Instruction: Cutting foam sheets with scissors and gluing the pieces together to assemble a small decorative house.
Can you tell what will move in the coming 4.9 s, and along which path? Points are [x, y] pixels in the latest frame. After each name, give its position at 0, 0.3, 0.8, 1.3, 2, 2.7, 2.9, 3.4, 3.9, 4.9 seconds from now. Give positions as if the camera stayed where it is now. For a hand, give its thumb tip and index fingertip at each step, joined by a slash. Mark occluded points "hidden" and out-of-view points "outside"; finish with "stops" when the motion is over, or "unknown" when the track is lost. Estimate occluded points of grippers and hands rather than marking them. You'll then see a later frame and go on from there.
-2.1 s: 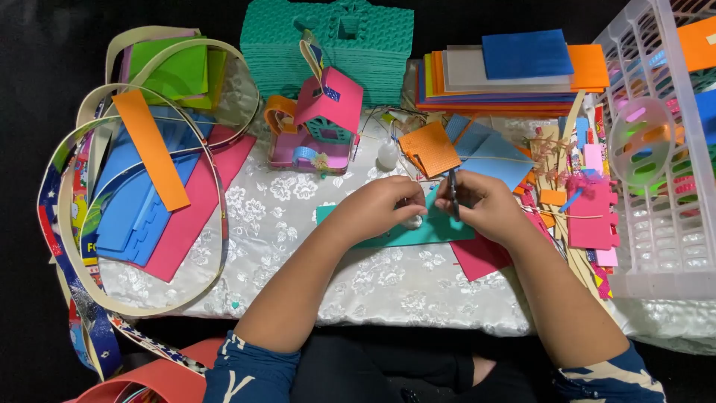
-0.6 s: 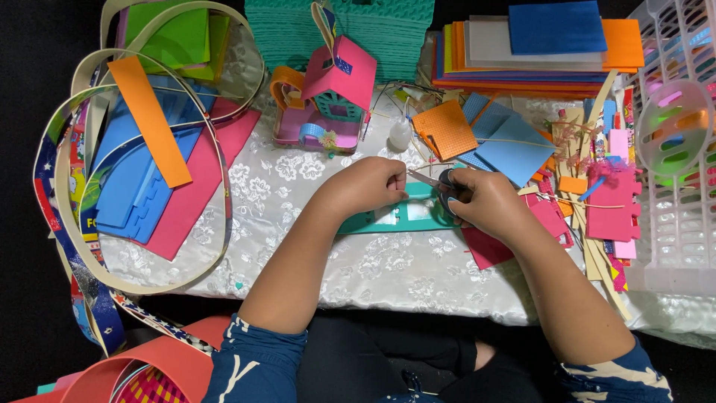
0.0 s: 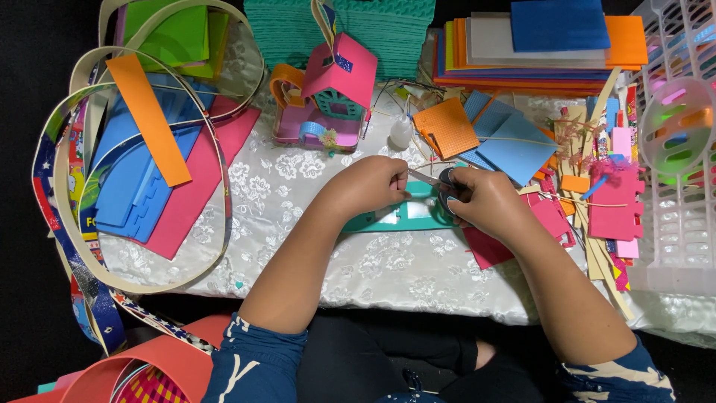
black and blue handled scissors: [439, 185] [445, 178] [505, 167] [460, 251] [453, 248] [447, 246] [448, 246] [447, 253] [444, 185] [448, 182]
clear plastic piece: [422, 208] [422, 207] [427, 206] [426, 204] [425, 203] [426, 202] [426, 202] [432, 169] [425, 133] [433, 142]
left hand: [401, 195]/[398, 192] [402, 194]/[400, 191] [404, 196]/[396, 191] [403, 192]/[399, 189] [403, 192]/[398, 189] [407, 195]/[399, 189] [407, 195]/[399, 189] [426, 172]/[404, 180] [420, 142]/[425, 110] [424, 153]/[429, 119]
right hand: [454, 203]/[448, 182] [458, 197]/[457, 182] [492, 190]/[469, 180] [455, 244]/[443, 277] [448, 246]/[443, 277] [446, 246]/[436, 276] [446, 246]/[436, 277] [441, 256]/[438, 282] [431, 195]/[433, 208] [430, 186]/[430, 192]

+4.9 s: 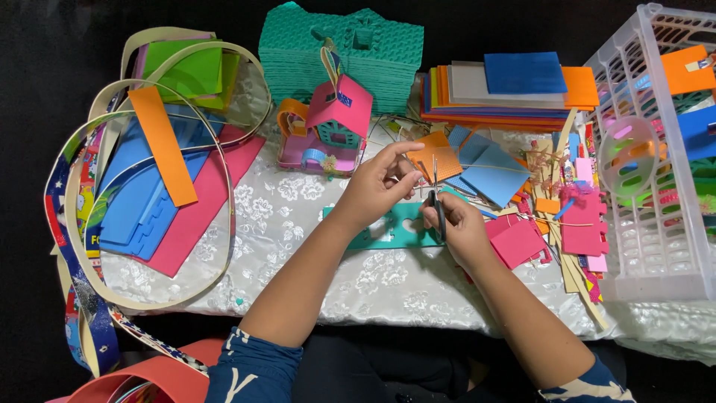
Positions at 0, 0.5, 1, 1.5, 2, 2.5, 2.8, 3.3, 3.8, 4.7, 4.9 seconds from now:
black and blue handled scissors: [437, 203] [437, 203] [437, 202] [432, 207] [418, 216] [415, 218] [415, 216] [490, 183] [464, 174] stops
clear plastic piece: [424, 167] [425, 165] [426, 169] [420, 170] [403, 187] [397, 187] [396, 185] [399, 182] [422, 211] [423, 217] [421, 217]
clear plastic offcut: hidden hidden hidden [441, 168] hidden hidden hidden hidden [450, 196] [542, 75] [535, 90]
left hand: [416, 176]/[420, 148] [416, 175]/[419, 145] [417, 179]/[424, 149] [418, 178]/[421, 145] [401, 188]/[421, 170] [390, 192]/[416, 179] [391, 190]/[415, 172] [389, 187]/[414, 161] [414, 214]/[440, 197] [417, 223]/[428, 206] [417, 225]/[429, 206]
right hand: [422, 207]/[422, 212] [424, 207]/[428, 221] [422, 206]/[424, 218] [418, 214]/[419, 222] [407, 225]/[419, 239] [405, 229]/[419, 241] [406, 225]/[418, 238] [492, 193]/[501, 176] [446, 206]/[447, 189] [545, 72]/[544, 62] [541, 88]/[540, 85]

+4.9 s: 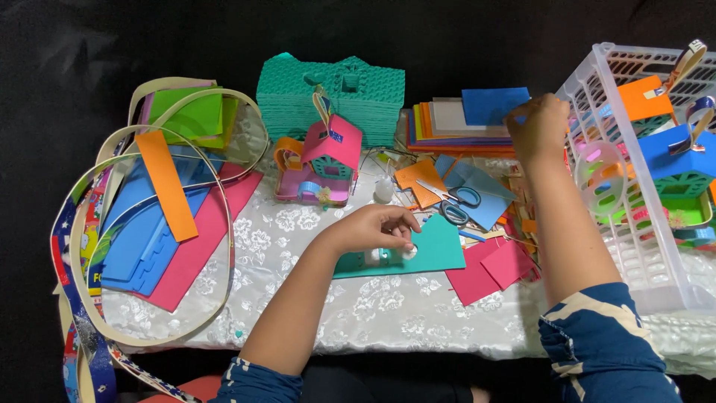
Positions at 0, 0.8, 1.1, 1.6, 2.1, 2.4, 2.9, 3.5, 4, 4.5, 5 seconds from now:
clear plastic piece: [412, 241] [408, 237] [402, 245] [401, 250] stops
left hand: [408, 248]/[418, 230] [399, 236]/[410, 219] [379, 242]/[385, 238] [382, 250]/[386, 242] [393, 249]/[385, 243] [393, 249]/[386, 243] [393, 249]/[385, 243] [392, 248]/[386, 243] [394, 248]/[384, 242] [393, 251]/[390, 240] [401, 259]/[392, 244]
right hand: [515, 118]/[514, 115] [420, 239]/[414, 233] [422, 243]/[419, 239] [416, 243]/[415, 240] [416, 244]/[414, 241] [424, 232]/[419, 230] [421, 244]/[411, 242] [413, 256]/[406, 240] [414, 254]/[406, 240] [426, 209]/[420, 208] [385, 204]/[394, 166]

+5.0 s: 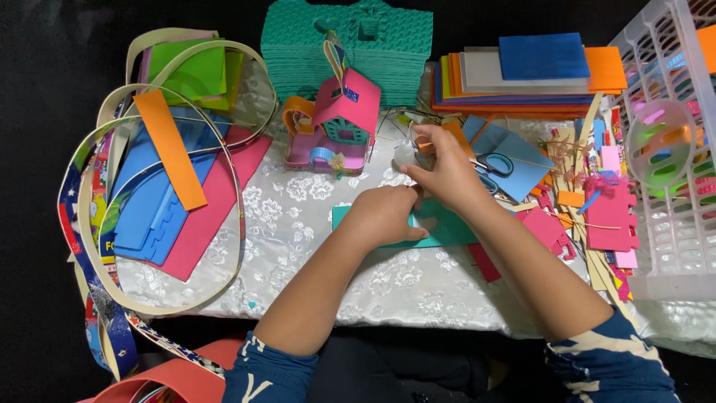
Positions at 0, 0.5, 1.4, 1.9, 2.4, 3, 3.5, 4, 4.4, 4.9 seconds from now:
small white glue bottle: [406, 157] [458, 153] [463, 179] stops
clear plastic piece: [425, 226] [428, 224] [421, 184] hidden hidden hidden hidden hidden hidden hidden
left hand: [421, 232]/[411, 216] [422, 234]/[415, 219] [411, 184]/[406, 194] [411, 191]/[405, 197] stops
right hand: [405, 171]/[416, 128] [457, 146]/[463, 110] [444, 184]/[448, 188] [448, 180]/[450, 184] [449, 181]/[449, 186] stops

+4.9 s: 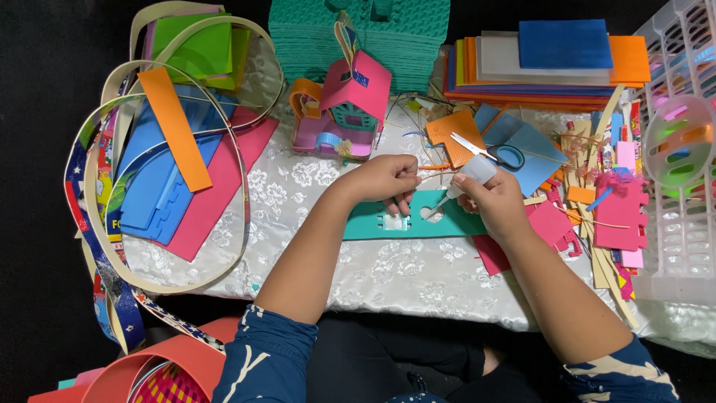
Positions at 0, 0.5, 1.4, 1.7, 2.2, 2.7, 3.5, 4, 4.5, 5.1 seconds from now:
small white glue bottle: [475, 172] [472, 172] [486, 165] [490, 166] [496, 164] [500, 163] [496, 167] [489, 172] [487, 172] [475, 176]
right hand: [456, 177]/[457, 178] [451, 177]/[454, 178] [467, 166]/[469, 170] [469, 166]/[472, 169] [475, 164]/[478, 169] [481, 162]/[484, 169] [477, 171]/[480, 177] [472, 176]/[474, 181] [469, 177]/[471, 180] [457, 180]/[460, 182]

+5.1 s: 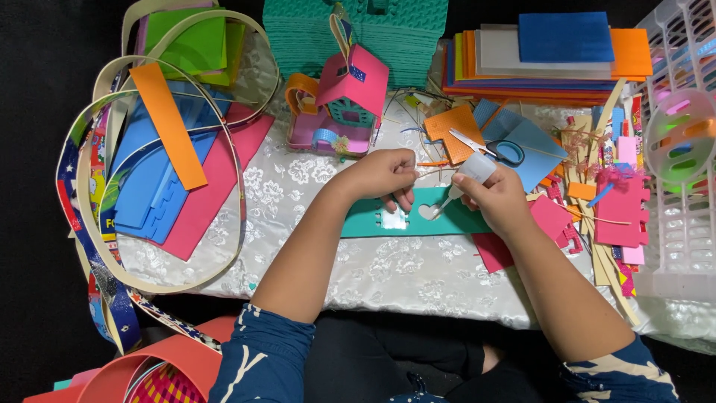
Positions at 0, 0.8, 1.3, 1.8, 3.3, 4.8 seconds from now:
small white glue bottle: [474, 172] [494, 161] [487, 167] [484, 158] hidden hidden
clear plastic piece: hidden hidden hidden hidden [432, 176] [430, 196]
left hand: [417, 178]/[410, 185] [416, 180]/[410, 185] [415, 180]/[410, 184] [415, 198]/[406, 199] [418, 187]/[414, 197] [416, 186]/[407, 198]
right hand: [456, 176]/[459, 179] [477, 166]/[479, 172] [469, 171]/[472, 177] [476, 162]/[501, 152] [446, 187]/[441, 171] [448, 201]/[445, 198]

